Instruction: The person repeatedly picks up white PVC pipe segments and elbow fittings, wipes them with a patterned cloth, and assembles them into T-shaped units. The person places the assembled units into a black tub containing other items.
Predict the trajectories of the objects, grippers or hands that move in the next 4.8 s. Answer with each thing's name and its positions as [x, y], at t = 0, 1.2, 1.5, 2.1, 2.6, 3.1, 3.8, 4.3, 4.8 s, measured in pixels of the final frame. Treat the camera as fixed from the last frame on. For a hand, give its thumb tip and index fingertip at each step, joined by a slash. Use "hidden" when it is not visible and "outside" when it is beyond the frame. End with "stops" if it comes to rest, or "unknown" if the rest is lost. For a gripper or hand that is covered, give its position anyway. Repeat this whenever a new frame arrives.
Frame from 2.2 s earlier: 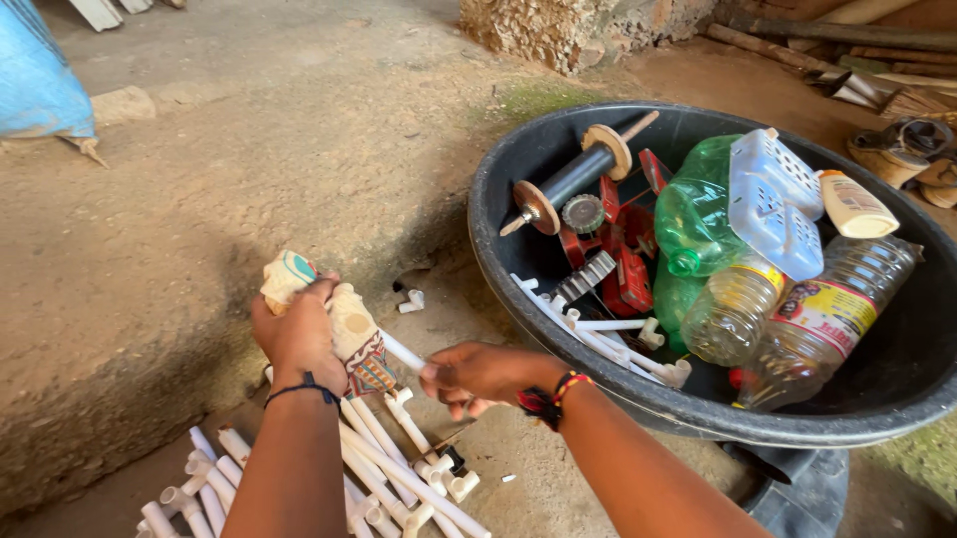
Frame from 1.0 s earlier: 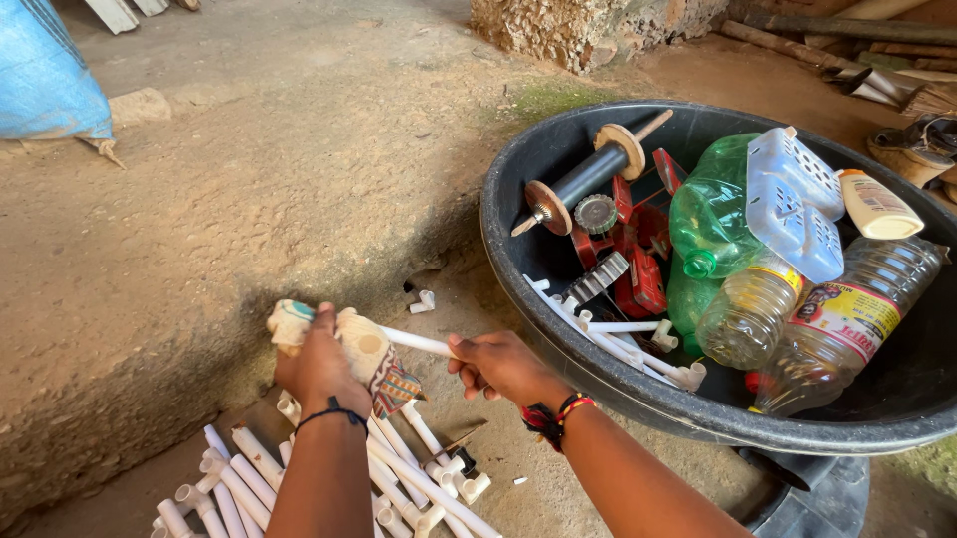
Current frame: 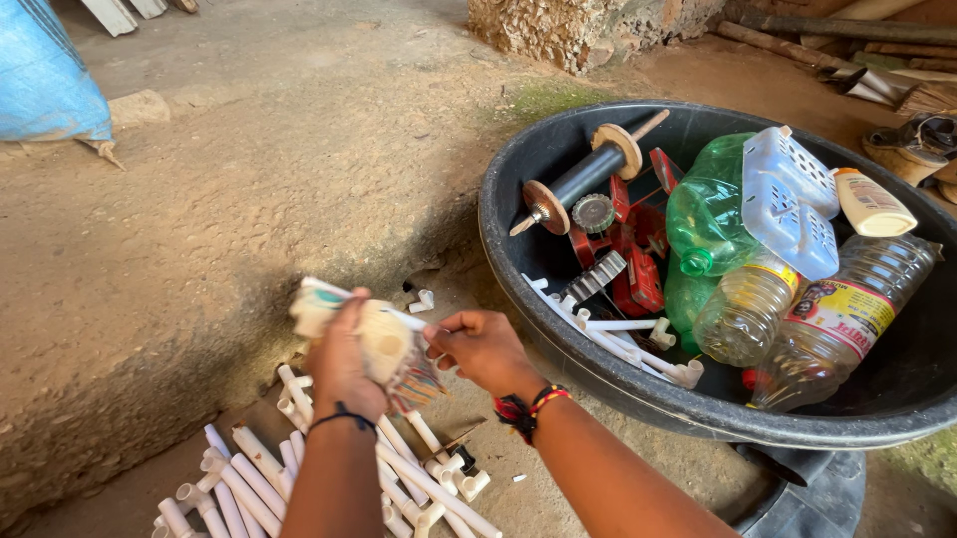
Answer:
patterned cloth: [380, 344] [399, 358] [413, 349] [442, 294] [454, 314] [447, 340] [404, 446] [397, 467] [398, 465]
short white PVC pipe: [384, 309] [453, 255] [462, 258] [516, 165] hidden hidden hidden hidden hidden
left hand: [364, 296]/[366, 307] [389, 294]/[400, 300] [397, 290]/[391, 285] [450, 240]/[439, 232] [464, 261]/[453, 254] [459, 287]/[450, 277] [420, 425]/[393, 416] [416, 446]/[386, 440] [416, 439]/[387, 437]
right hand: [426, 331]/[434, 341] [420, 268]/[427, 264] [424, 274]/[434, 272] [513, 208]/[516, 194] [574, 307]/[575, 308] [482, 280]/[475, 275] [434, 461]/[433, 427] [450, 492]/[433, 465] [444, 478]/[433, 462]

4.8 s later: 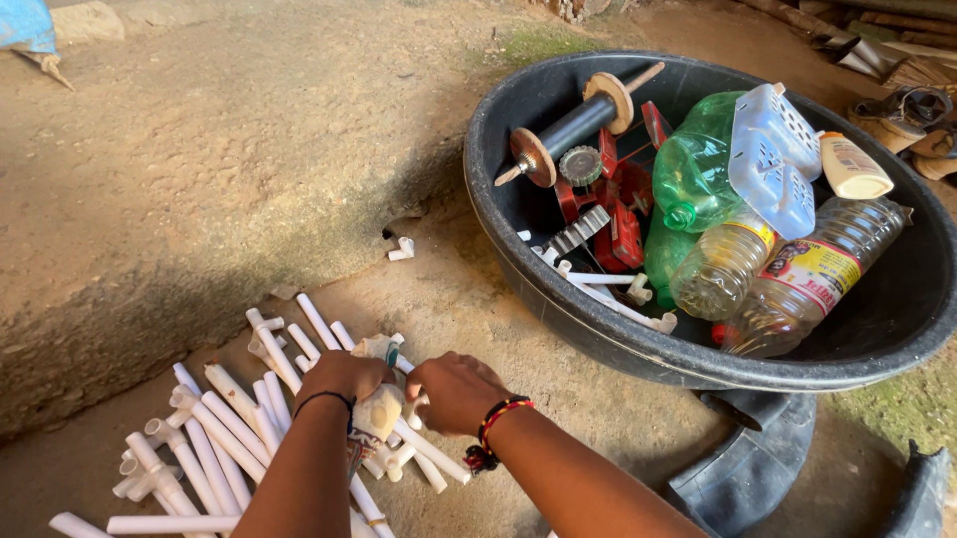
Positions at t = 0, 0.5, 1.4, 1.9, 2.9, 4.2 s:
patterned cloth: [377, 408] [413, 352] [399, 312] [423, 331] [386, 329] [380, 335]
white PVC tee fitting: hidden hidden [441, 278] [425, 274] [435, 251] [426, 256]
left hand: [395, 382]/[366, 382] [431, 298]/[426, 296] [374, 250]/[349, 251] [409, 262]/[401, 283] [394, 268]/[401, 267] [398, 285]/[407, 252]
right hand: [423, 419]/[413, 404] [441, 327]/[421, 317] [446, 294]/[443, 272] [438, 301]/[428, 273] [439, 255]/[427, 243] [425, 261]/[433, 259]

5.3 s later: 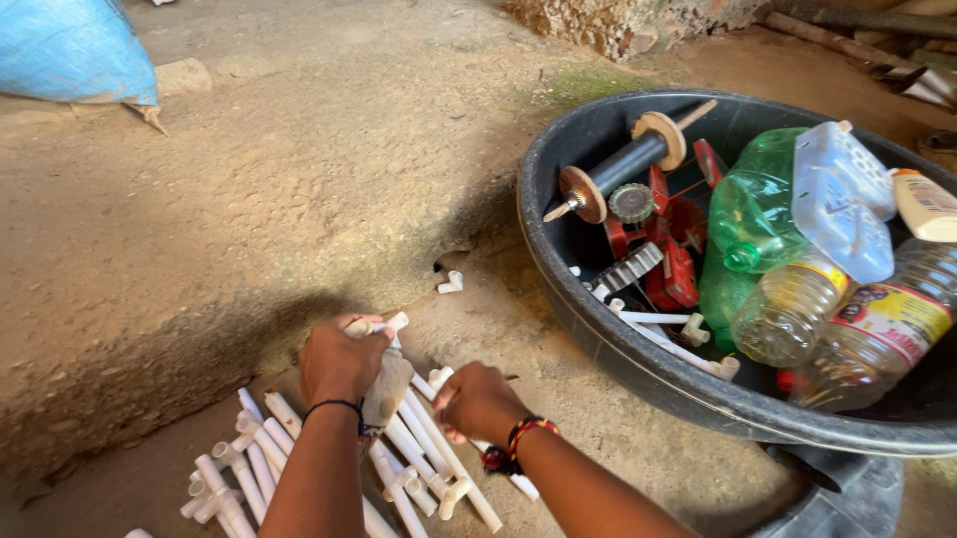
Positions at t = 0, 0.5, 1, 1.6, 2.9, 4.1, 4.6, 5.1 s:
patterned cloth: [386, 384] [392, 391] [393, 383] [410, 359] [414, 362] [404, 396] [408, 375] [409, 373]
white PVC tee fitting: [390, 326] [398, 335] [391, 313] [392, 287] [407, 287] [414, 327] [378, 304] [402, 296]
long white PVC pipe: [471, 435] [461, 418] [462, 393] [494, 357] [511, 351] [476, 299] [441, 308] [454, 333]
left hand: [389, 335]/[375, 321] [397, 345]/[384, 332] [389, 322]/[376, 311] [389, 295]/[374, 286] [404, 295]/[394, 282] [411, 333]/[401, 326] [374, 323]/[379, 321] [394, 307]/[392, 304]
right hand: [444, 416]/[437, 411] [428, 445]/[442, 425] [451, 389]/[457, 388] [475, 349]/[479, 352] [492, 342]/[493, 355] [461, 306]/[470, 299] [437, 319]/[428, 306] [453, 349]/[458, 322]

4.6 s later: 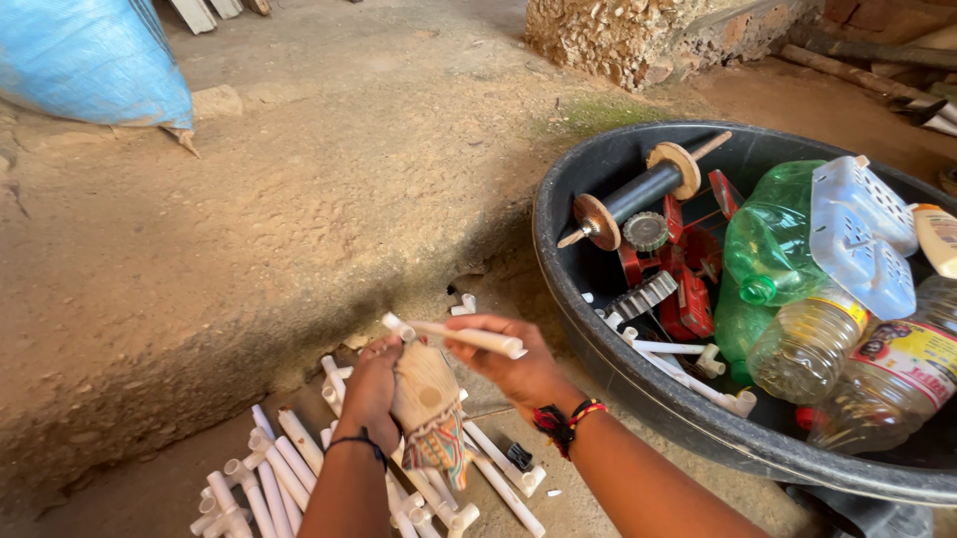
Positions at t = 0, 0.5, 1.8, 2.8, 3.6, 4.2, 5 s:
patterned cloth: [426, 400] [428, 399] [421, 382] [403, 394] [413, 392] [415, 404] [437, 369]
white PVC tee fitting: [399, 327] [423, 320] [412, 327] [406, 333] [421, 334] [427, 342] hidden
long white PVC pipe: [464, 336] [474, 361] [516, 374] [522, 381] [533, 395] [522, 390] [486, 365]
left hand: [395, 346]/[399, 345] [416, 332]/[413, 328] [426, 337]/[418, 313] [417, 344]/[412, 316] [426, 339]/[425, 319] [426, 358]/[423, 333] [416, 301]/[423, 307]
right hand: [458, 347]/[450, 333] [472, 376]/[478, 349] [500, 378]/[494, 359] [497, 379]/[487, 355] [486, 375]/[491, 382] [492, 378]/[496, 404] [478, 363]/[474, 359]

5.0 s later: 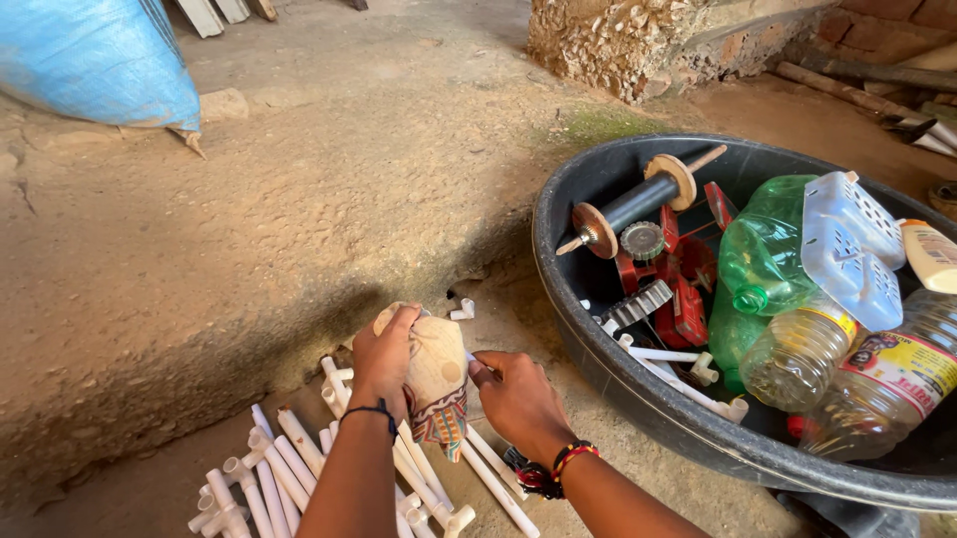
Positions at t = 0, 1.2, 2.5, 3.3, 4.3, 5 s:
patterned cloth: [434, 371] [452, 380] [472, 343] [565, 329] [494, 273] [402, 321]
white PVC tee fitting: hidden [419, 304] [396, 140] [551, 183] hidden [577, 276]
long white PVC pipe: [481, 368] [490, 408] [457, 226] [622, 242] [628, 322] [628, 322]
left hand: [414, 304]/[421, 310] [448, 316]/[452, 314] [486, 288]/[480, 278] [596, 273]/[582, 266] [533, 236]/[518, 223] [431, 291]/[426, 280]
right hand: [474, 365]/[470, 361] [485, 383]/[468, 361] [509, 334]/[499, 299] [684, 281]/[679, 302] [546, 259]/[553, 250] [442, 316]/[450, 285]

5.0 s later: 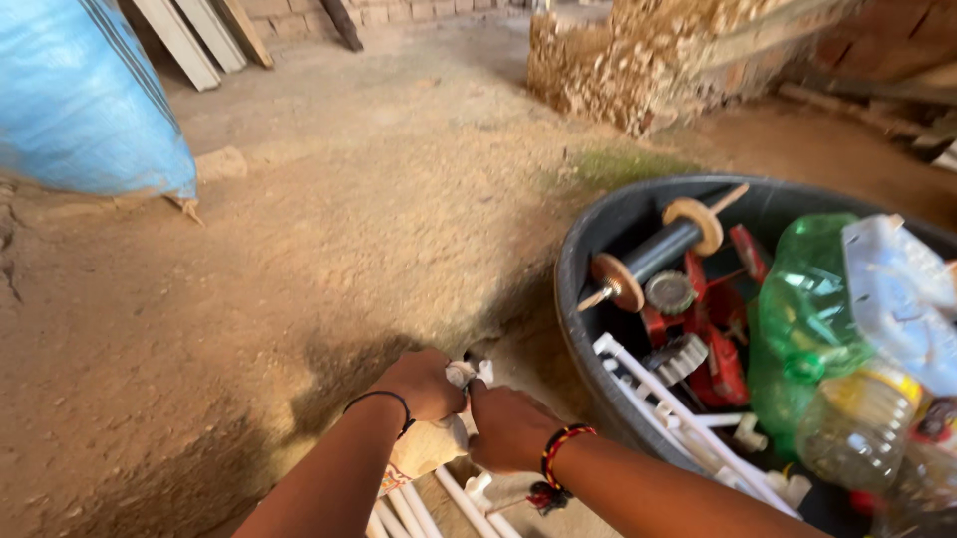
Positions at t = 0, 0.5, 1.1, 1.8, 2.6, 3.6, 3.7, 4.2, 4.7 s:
patterned cloth: [425, 441] [421, 505] [425, 509] [474, 456] [481, 459] [491, 458] [489, 480] [395, 434] [368, 412]
white PVC pipe segment: [471, 508] outside outside [510, 443] [505, 445] [488, 383] [503, 403] [517, 438] [527, 437]
left hand: [456, 406]/[448, 387] [444, 479]/[438, 459] [461, 459]/[455, 454] [473, 389]/[457, 404] [475, 382]/[476, 387] [506, 387]/[486, 384] [514, 410]/[498, 386] [488, 449]/[494, 445] [450, 432]/[481, 406]
right hand: [473, 445]/[478, 401] [461, 529]/[472, 515] [473, 523]/[470, 492] [502, 445]/[487, 426] [519, 435]/[517, 463] [529, 472]/[520, 428] [544, 469]/[530, 400] [570, 462]/[522, 404] [568, 444]/[552, 433]

